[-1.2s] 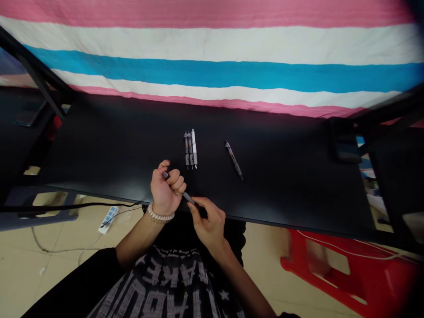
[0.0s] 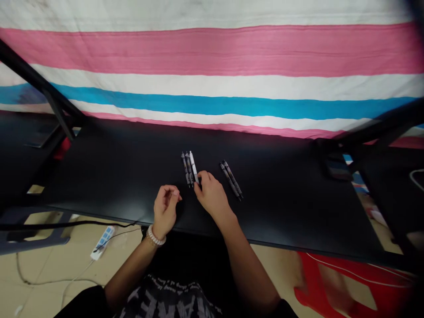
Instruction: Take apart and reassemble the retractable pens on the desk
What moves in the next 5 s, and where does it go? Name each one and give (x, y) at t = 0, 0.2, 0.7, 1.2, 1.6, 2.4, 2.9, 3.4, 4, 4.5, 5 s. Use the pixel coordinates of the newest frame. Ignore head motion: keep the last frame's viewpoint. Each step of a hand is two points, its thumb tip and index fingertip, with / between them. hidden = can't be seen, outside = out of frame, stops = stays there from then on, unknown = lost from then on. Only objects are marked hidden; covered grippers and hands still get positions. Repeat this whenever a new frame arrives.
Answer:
white retractable pen: (194, 169) (196, 170) (182, 205) (184, 206) (184, 205) (182, 200) (183, 202) (186, 202) (188, 202) (189, 203) (178, 207)
left hand: (177, 190)/(177, 191) (181, 192)/(179, 191) (175, 190)/(177, 185) (176, 193)/(177, 189) (173, 190)/(173, 190) (171, 187)/(171, 186) (172, 188)/(172, 186) (176, 188)/(176, 187) (175, 188)/(175, 186) (176, 189)/(176, 186) (164, 185)/(172, 189)
right hand: (197, 182)/(196, 179) (199, 184)/(197, 182) (195, 220)/(189, 216) (203, 222)/(199, 214) (200, 220)/(191, 216) (203, 214)/(197, 210) (203, 215)/(199, 208) (206, 220)/(199, 217) (205, 215)/(202, 211) (203, 215)/(201, 209) (194, 221)/(190, 228)

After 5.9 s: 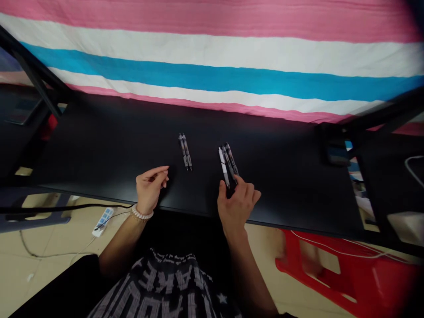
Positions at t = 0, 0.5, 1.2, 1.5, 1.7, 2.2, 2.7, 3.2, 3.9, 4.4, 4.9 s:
black patterned retractable pen: (187, 151) (185, 151) (182, 185) (182, 183) (182, 183) (178, 179) (183, 181) (181, 182) (171, 189) (184, 185) (222, 172)
left hand: (169, 170)/(169, 166) (175, 173)/(175, 169) (174, 168)/(177, 165) (168, 166)/(170, 164) (165, 165)/(168, 163) (157, 161)/(160, 160) (167, 164)/(169, 163) (166, 165)/(168, 163) (157, 164)/(167, 168) (169, 159)/(182, 161) (191, 160)/(190, 160)
right hand: (222, 181)/(228, 176) (185, 164)/(185, 158) (194, 200)/(186, 196) (199, 198)/(197, 192) (197, 197)/(197, 189) (201, 198)/(197, 194) (197, 196)/(197, 189) (194, 194)/(191, 195) (184, 201)/(179, 218) (197, 202)/(190, 212) (212, 188)/(216, 182)

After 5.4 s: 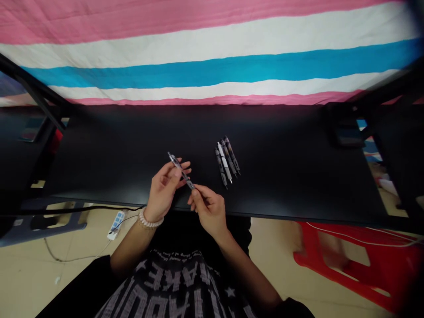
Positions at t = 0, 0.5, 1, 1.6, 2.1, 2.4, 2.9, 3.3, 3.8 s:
black patterned retractable pen: (182, 171) (181, 178) (180, 178) (181, 178) (181, 178) (186, 181) (173, 189) (201, 178) (212, 161)
left hand: (182, 170)/(182, 161) (172, 166)/(174, 166) (170, 165)/(172, 165) (173, 165)/(175, 166) (173, 166)/(175, 167) (177, 168)/(180, 168) (159, 160)/(163, 179) (197, 155)/(198, 154) (219, 161)/(213, 150)
right hand: (192, 190)/(186, 187) (196, 192)/(194, 184) (196, 191)/(195, 184) (197, 192)/(194, 186) (196, 192)/(195, 186) (197, 186)/(194, 203) (193, 207)/(193, 202) (233, 180)/(236, 174) (225, 170)/(226, 163)

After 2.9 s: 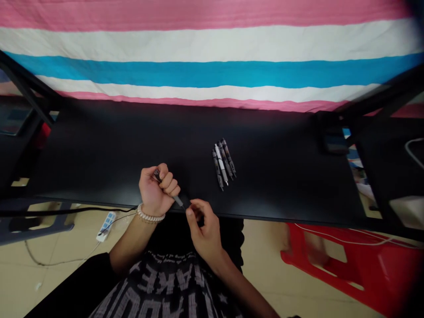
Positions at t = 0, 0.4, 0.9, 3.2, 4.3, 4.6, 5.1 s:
black patterned retractable pen: (226, 161) (226, 161) (223, 154) (267, 152) (223, 153) (215, 161) (201, 158)
black patterned retractable pen: (230, 158) (230, 158) (227, 153) (276, 146) (225, 154) (218, 164) (203, 160)
white retractable pen: (221, 164) (221, 164) (220, 163) (262, 156) (219, 158) (211, 162) (199, 162)
black patterned retractable pen: (218, 170) (218, 170) (216, 162) (269, 158) (215, 159) (207, 167) (195, 164)
black patterned retractable pen: (170, 190) (198, 179) (209, 163) (253, 161) (211, 159) (204, 168) (190, 164)
left hand: (156, 160)/(160, 180) (195, 156)/(196, 155) (216, 163)/(210, 151) unknown
right hand: (190, 209)/(189, 204) (229, 182)/(232, 176) (221, 172)/(223, 165) unknown

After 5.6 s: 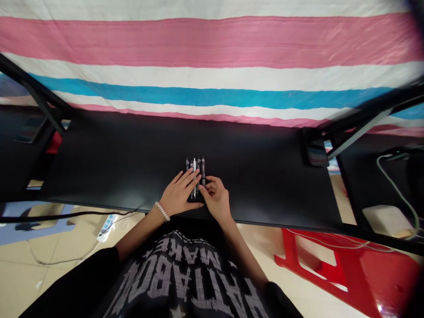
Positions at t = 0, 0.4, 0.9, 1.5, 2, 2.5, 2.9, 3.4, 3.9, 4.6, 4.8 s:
black patterned retractable pen: (203, 174) (204, 176) (190, 182) (187, 179) (185, 178) (191, 183) stops
left hand: (203, 204)/(202, 176) (204, 204)/(203, 175) (181, 173)/(186, 172) (177, 170)/(180, 169) (167, 166)/(170, 165) (175, 169)/(178, 168) (176, 169)/(179, 167) (179, 170)/(179, 163) (177, 170)/(178, 163) (178, 170)/(177, 160) (179, 171)/(178, 160)
right hand: (200, 186)/(205, 179) (208, 190)/(207, 184) (205, 194)/(198, 191) (203, 190)/(202, 187) (205, 193)/(202, 190) (200, 192)/(200, 184) (208, 185)/(201, 187) (198, 193)/(197, 191) (201, 199)/(194, 194) (199, 197)/(194, 194) (199, 197)/(197, 194)

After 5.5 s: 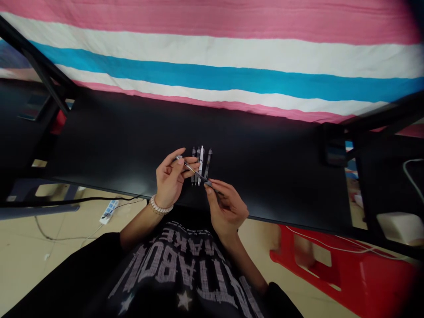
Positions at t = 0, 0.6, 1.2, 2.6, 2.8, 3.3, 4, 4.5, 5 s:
black patterned retractable pen: (196, 172) (197, 175) (197, 176) (193, 171) (193, 174) (196, 178) (195, 178) (186, 177) (182, 185)
left hand: (184, 159)/(185, 149) (188, 163)/(190, 157) (188, 163)/(190, 160) (181, 161)/(183, 158) (182, 160)/(183, 158) (188, 164)/(187, 162) (185, 164)/(183, 160) (177, 157)/(185, 164) (169, 160)/(181, 167)
right hand: (209, 189)/(208, 186) (209, 188)/(202, 181) (209, 187)/(202, 181) (218, 191)/(208, 181) (216, 193)/(206, 183) (209, 192)/(205, 191) (206, 192)/(206, 188) (196, 192)/(192, 205) (189, 199)/(185, 202)

